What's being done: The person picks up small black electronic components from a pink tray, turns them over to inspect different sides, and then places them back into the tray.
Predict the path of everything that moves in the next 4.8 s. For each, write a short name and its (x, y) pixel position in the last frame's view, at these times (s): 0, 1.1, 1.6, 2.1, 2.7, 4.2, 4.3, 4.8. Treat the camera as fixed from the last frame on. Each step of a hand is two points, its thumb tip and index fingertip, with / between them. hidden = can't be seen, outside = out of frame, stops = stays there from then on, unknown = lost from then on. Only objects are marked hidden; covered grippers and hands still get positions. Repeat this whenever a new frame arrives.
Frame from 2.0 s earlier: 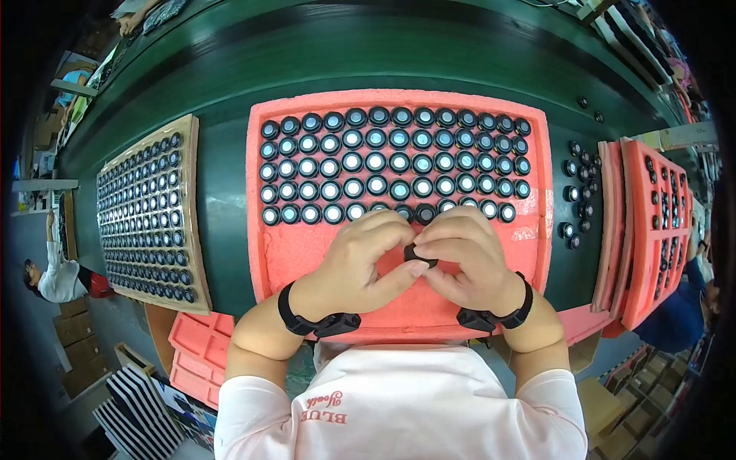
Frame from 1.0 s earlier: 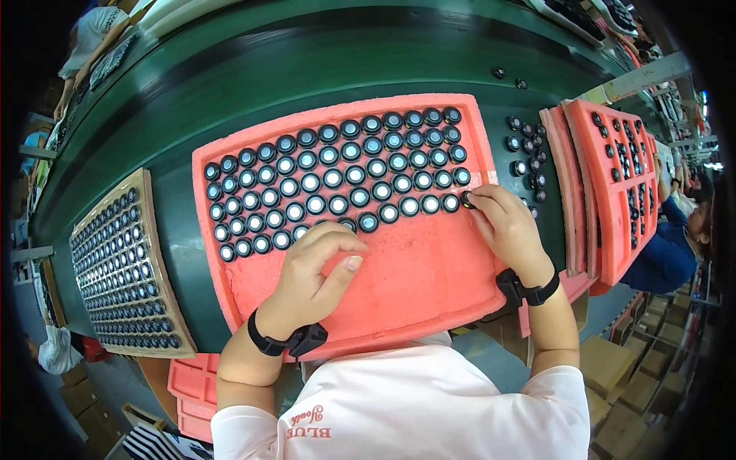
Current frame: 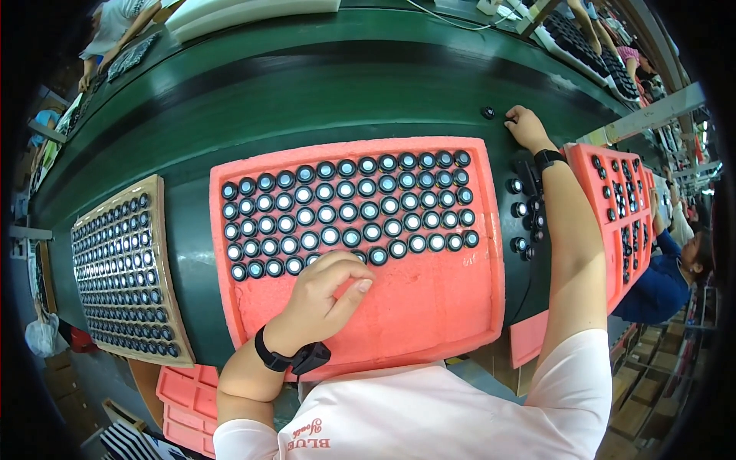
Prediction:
round black electronic component: (509, 120) (323, 287) (320, 274) (313, 287) (331, 292) stops
round black electronic component: (488, 113) (488, 113) (454, 101) (361, 253) (380, 282) stops
left hand: (366, 283)/(367, 278) (354, 278)/(346, 258) (355, 275)/(348, 259) (347, 275)/(336, 255) (359, 285)/(359, 265) (364, 300)/(357, 268) (363, 301)/(360, 273) (365, 291)/(363, 264)
right hand: (506, 122)/(509, 113) (456, 114)/(453, 101) (460, 111)/(455, 98) (434, 187)/(416, 174) (386, 285)/(386, 260) (392, 297)/(404, 264) (394, 298)/(403, 266) (392, 289)/(395, 264)

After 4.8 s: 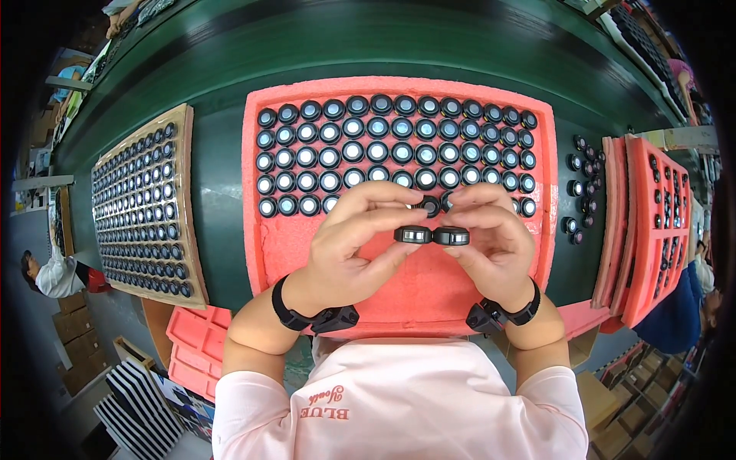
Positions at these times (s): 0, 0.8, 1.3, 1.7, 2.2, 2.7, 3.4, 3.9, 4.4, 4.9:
round black electronic component: (413, 235) (411, 238) (408, 237) (412, 239) (344, 239) (254, 248) (254, 233) (268, 231) hidden hidden
round black electronic component: (451, 236) (453, 237) (451, 236) (450, 235) (426, 225) (317, 248) (291, 227) stops
round black electronic component: hidden (596, 110) (596, 110) (596, 110) (596, 110) (596, 110) (596, 110) (596, 110) (586, 102) (557, 67)
left hand: (413, 245)/(420, 213) (413, 250)/(418, 223) (415, 251)/(410, 222) (413, 248)/(413, 229) (364, 242)/(352, 205) (262, 253)/(260, 239) (268, 238)/(269, 232) (272, 245)/(270, 233) (279, 239)/(275, 228) (339, 196)/(343, 185)
right hand: (445, 247)/(455, 219) (440, 251)/(447, 221) (441, 247)/(452, 219) (441, 247)/(451, 225) (424, 239)/(426, 214) (339, 251)/(322, 239) (309, 231)/(303, 223) (396, 162)/(391, 137) (582, 104)/(589, 99) (548, 75)/(546, 53)

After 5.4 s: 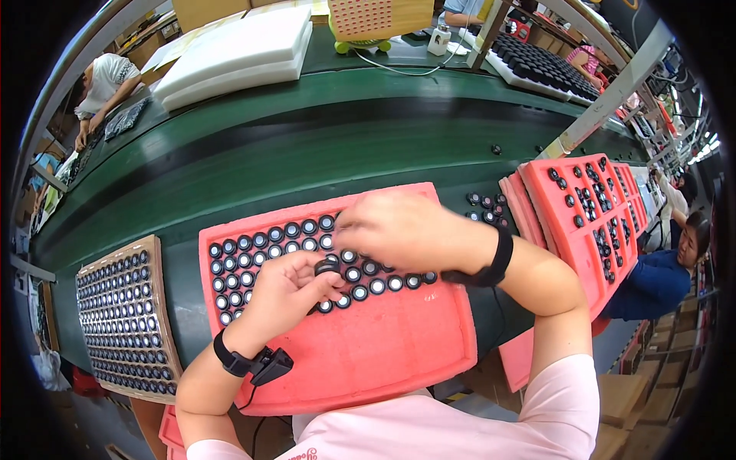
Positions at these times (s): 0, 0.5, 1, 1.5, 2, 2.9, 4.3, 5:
round black electronic component: (327, 269) (276, 286) (258, 292) (273, 310) (292, 320) (297, 319) (306, 322) (285, 319)
round black electronic component: (496, 149) (485, 146) (446, 151) (336, 311) stops
left hand: (330, 276)/(335, 261) (278, 297)/(280, 284) (262, 299)/(261, 291) (282, 309)/(279, 298) (311, 327)/(305, 308) (316, 335)/(299, 297) (316, 333)/(316, 315) (296, 326)/(288, 310)
right hand: (371, 244)/(348, 234) (480, 152)/(480, 140) (443, 144)/(439, 144) (338, 324)/(325, 295) (344, 328)/(340, 307) (344, 329)/(341, 304) (345, 320)/(335, 304) (345, 324)/(341, 307)

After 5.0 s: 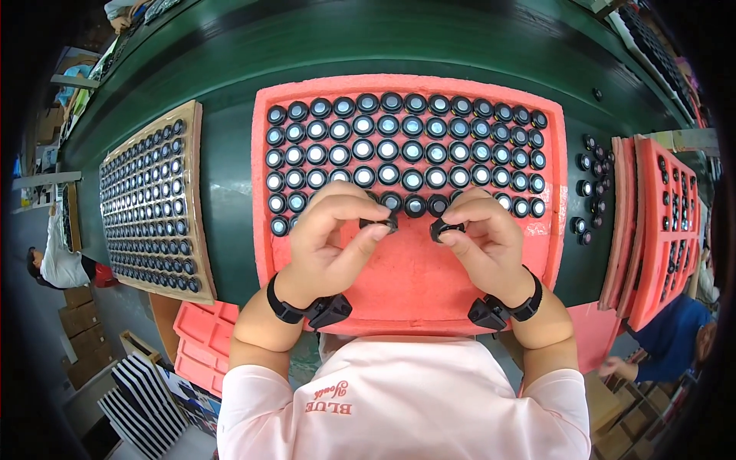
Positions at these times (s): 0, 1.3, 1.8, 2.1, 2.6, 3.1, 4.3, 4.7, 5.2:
round black electronic component: (379, 223) (320, 226) (325, 229) hidden hidden hidden hidden hidden hidden
round black electronic component: (446, 230) (341, 227) stops
round black electronic component: (584, 238) (584, 238) (584, 238) (586, 238) (581, 233) (439, 208) (314, 239) (392, 213) (406, 234)
round black electronic component: (597, 94) (597, 94) (597, 94) (597, 94) (597, 94) (597, 94) (525, 59) (486, 203) (456, 245)
left hand: (381, 231)/(377, 208) (315, 236)/(315, 229) (312, 266)/(314, 253) (356, 257)/(360, 243) (438, 260)/(450, 247) (444, 222)/(461, 200) (312, 245)/(314, 227) (393, 232)/(392, 200) (408, 248)/(411, 220)
right hand: (442, 241)/(447, 218) (364, 231)/(356, 226) (484, 230)/(488, 213) (592, 238)/(599, 228) (577, 248)/(592, 229) (520, 174)/(527, 146) (516, 60)/(523, 49) (469, 193)/(468, 163) (442, 249)/(444, 224)

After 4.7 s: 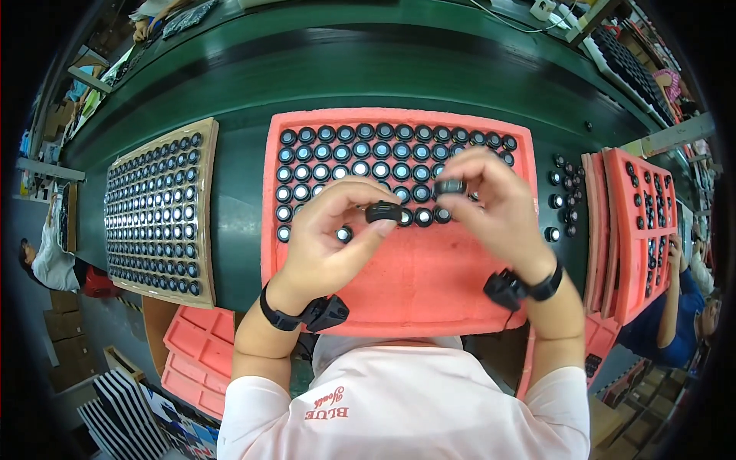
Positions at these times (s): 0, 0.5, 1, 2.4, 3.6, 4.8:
round black electronic component: (383, 213) (395, 236) (396, 239) (397, 247) (365, 225) (363, 236)
round black electronic component: (450, 186) (431, 232) (431, 230) (428, 238) (428, 239) (383, 236)
left hand: (384, 224)/(384, 198) (396, 248)/(398, 222) (392, 257)/(394, 220) (386, 252)/(402, 230) (373, 235)/(365, 211) (354, 246)/(360, 235)
right hand: (444, 198)/(442, 173) (425, 249)/(425, 225) (426, 256)/(434, 228) (423, 256)/(427, 234) (422, 254)/(427, 233) (401, 245)/(394, 239)

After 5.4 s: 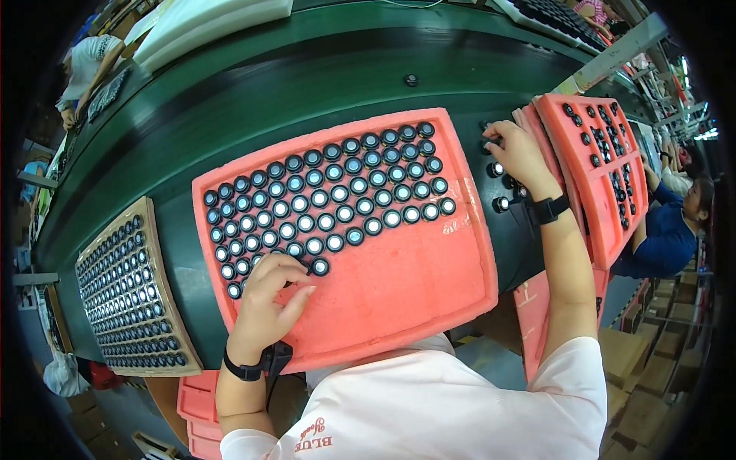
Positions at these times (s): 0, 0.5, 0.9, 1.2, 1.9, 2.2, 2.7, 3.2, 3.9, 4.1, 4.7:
round black electronic component: (488, 146) (429, 172) (316, 230) (276, 244) (287, 255) (302, 253) (303, 268) (291, 265) (279, 260) (282, 260) (285, 264)
round black electronic component: (411, 80) (411, 80) (411, 80) (381, 76) (337, 182) (347, 230) (352, 258) (347, 260) stops
left hand: (308, 289)/(303, 281) (345, 234)/(346, 222) (320, 234)/(319, 218) (298, 249)/(296, 237) (309, 254)/(307, 242) (311, 254)/(306, 241) (329, 278)/(325, 259) (332, 283)/(327, 259) (325, 285)/(307, 240) (324, 283)/(312, 245) (329, 276)/(320, 250)
right hand: (488, 147)/(487, 135) (427, 180)/(420, 155) (363, 142)/(359, 118) (378, 85)/(380, 73) (344, 185)/(333, 158) (347, 239)/(337, 217) (358, 274)/(349, 253) (361, 279)/(350, 257) (365, 270)/(357, 246) (365, 272)/(358, 247) (358, 270)/(351, 241)

